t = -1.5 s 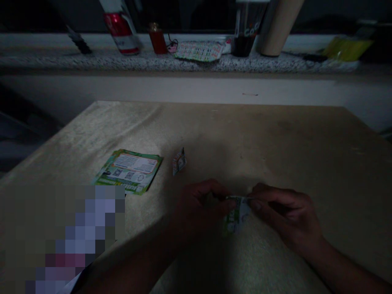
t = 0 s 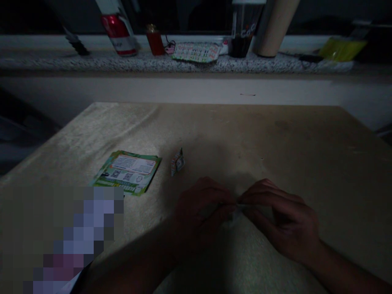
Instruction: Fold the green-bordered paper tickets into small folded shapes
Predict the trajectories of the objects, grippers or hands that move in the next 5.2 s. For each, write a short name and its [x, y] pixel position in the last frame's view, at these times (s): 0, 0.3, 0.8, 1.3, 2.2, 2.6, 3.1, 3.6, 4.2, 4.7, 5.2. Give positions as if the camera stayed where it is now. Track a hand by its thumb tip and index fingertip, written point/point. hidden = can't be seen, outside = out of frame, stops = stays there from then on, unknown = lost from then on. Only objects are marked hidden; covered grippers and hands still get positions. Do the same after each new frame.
green-bordered paper ticket: [236, 211] [235, 211] [233, 205] [229, 203] [236, 205] [239, 212] [238, 212] [237, 209] [233, 200] stops
left hand: [235, 207]/[236, 208] [234, 205]/[235, 207] [228, 196]/[229, 197] [223, 191]/[223, 194] [223, 205]/[223, 202] [230, 212]/[234, 213] [228, 214]/[235, 216] [228, 209]/[230, 210] [224, 201]/[223, 185] [238, 221]/[228, 186] [234, 217]/[230, 182]
right hand: [247, 211]/[243, 209] [246, 209]/[242, 211] [241, 205]/[241, 210] [239, 206]/[240, 212] [253, 210]/[248, 210] [249, 216]/[243, 209] [247, 215]/[245, 219] [251, 209]/[247, 210] [249, 199]/[246, 185] [244, 213]/[248, 178] [244, 211]/[247, 178]

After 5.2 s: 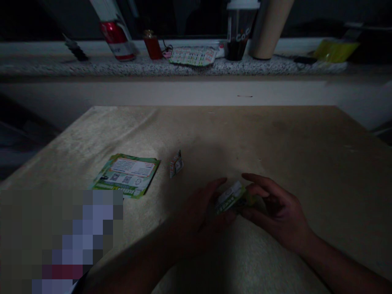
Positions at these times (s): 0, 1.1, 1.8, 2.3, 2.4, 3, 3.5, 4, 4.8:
green-bordered paper ticket: [232, 198] [232, 198] [226, 200] [225, 202] [224, 202] [224, 200] stops
left hand: [231, 218]/[227, 183] [221, 220]/[231, 195] [213, 209]/[223, 208] [214, 220]/[221, 217] [214, 222]/[221, 218] [218, 224]/[221, 222] [214, 206]/[213, 207] [215, 203]/[210, 208] [217, 204]/[209, 210]
right hand: [241, 211]/[244, 179] [249, 194]/[242, 178] [239, 205]/[231, 197] [237, 209]/[227, 198] [238, 209]/[227, 198] [235, 208]/[228, 198] [236, 209]/[227, 198] [236, 208]/[228, 198] [238, 209]/[222, 197]

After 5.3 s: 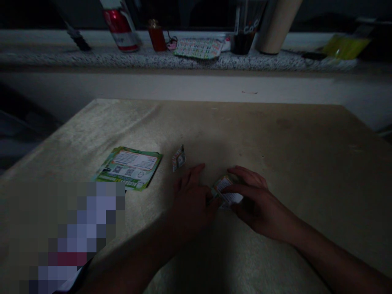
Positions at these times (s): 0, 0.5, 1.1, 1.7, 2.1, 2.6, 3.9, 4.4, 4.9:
green-bordered paper ticket: [225, 190] [226, 190] [226, 188] [224, 190] [225, 189] [225, 189] [225, 193] [228, 195] [242, 223]
left hand: [219, 199]/[211, 205] [219, 199]/[211, 205] [217, 198]/[214, 194] [226, 206]/[217, 193] [227, 206]/[216, 195] [220, 206]/[213, 202] [215, 205]/[217, 180] [223, 200]/[220, 198] [218, 205]/[226, 197]
right hand: [239, 204]/[222, 192] [238, 205]/[222, 195] [238, 208]/[216, 195] [239, 205]/[216, 195] [236, 205]/[216, 195] [232, 204]/[216, 196] [231, 204]/[224, 182] [237, 200]/[236, 202] [258, 209]/[247, 209]

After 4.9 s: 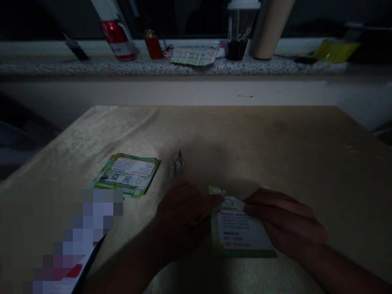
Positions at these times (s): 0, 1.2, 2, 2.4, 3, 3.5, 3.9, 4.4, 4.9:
green-bordered paper ticket: [239, 229] [234, 193] [229, 189] [230, 187] [228, 187] [228, 186] [223, 194] [225, 191] [229, 189]
left hand: [215, 211]/[223, 203] [220, 202]/[216, 210] [222, 197]/[207, 203] [222, 197]/[201, 204] [217, 194]/[196, 203] [229, 201]/[205, 182] [234, 209]/[211, 174] [233, 206]/[215, 177] [229, 201]/[214, 179]
right hand: [255, 214]/[244, 214] [244, 204]/[245, 212] [241, 193]/[245, 206] [241, 193]/[247, 204] [240, 198]/[241, 212] [240, 199]/[244, 215] [236, 206]/[239, 219] [239, 205]/[242, 218] [241, 203]/[243, 213]

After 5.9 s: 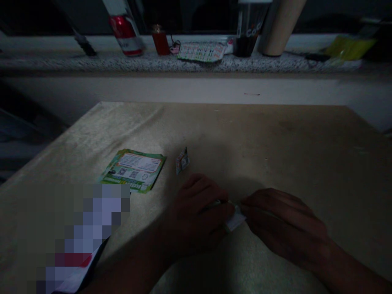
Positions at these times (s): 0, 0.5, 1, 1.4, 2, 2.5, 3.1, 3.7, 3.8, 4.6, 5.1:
green-bordered paper ticket: [235, 216] [237, 207] [237, 209] [237, 207] [236, 198] [235, 204] stops
left hand: [231, 215]/[233, 214] [222, 205]/[223, 208] [218, 210]/[226, 198] [225, 212]/[233, 216] [235, 221]/[236, 225] [231, 225]/[230, 228] [230, 226]/[233, 224] [227, 204]/[226, 207] stops
right hand: [251, 214]/[243, 220] [254, 218]/[251, 220] [257, 210]/[253, 213] [250, 216]/[247, 211] [243, 206]/[242, 200] [247, 211]/[238, 198] stops

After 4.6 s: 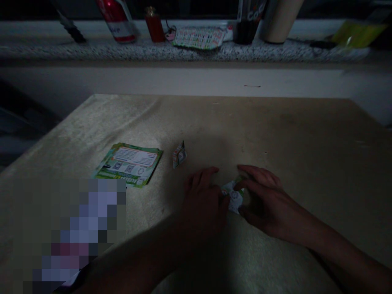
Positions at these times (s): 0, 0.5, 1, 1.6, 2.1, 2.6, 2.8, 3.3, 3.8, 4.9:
left hand: [227, 197]/[223, 202] [227, 197]/[222, 201] [227, 197]/[222, 201] [227, 198]/[222, 200] [227, 199]/[223, 194] [226, 201]/[228, 197] [228, 202]/[228, 197] [238, 210]/[229, 195] [228, 209]/[228, 200] [220, 202]/[217, 187]
right hand: [246, 208]/[237, 191] [246, 207]/[236, 192] [246, 208]/[234, 191] [248, 210]/[228, 194] [247, 210]/[229, 195] [247, 210]/[229, 196] [246, 210]/[231, 199] [251, 206]/[230, 198] [244, 208]/[227, 197] [242, 208]/[236, 180]

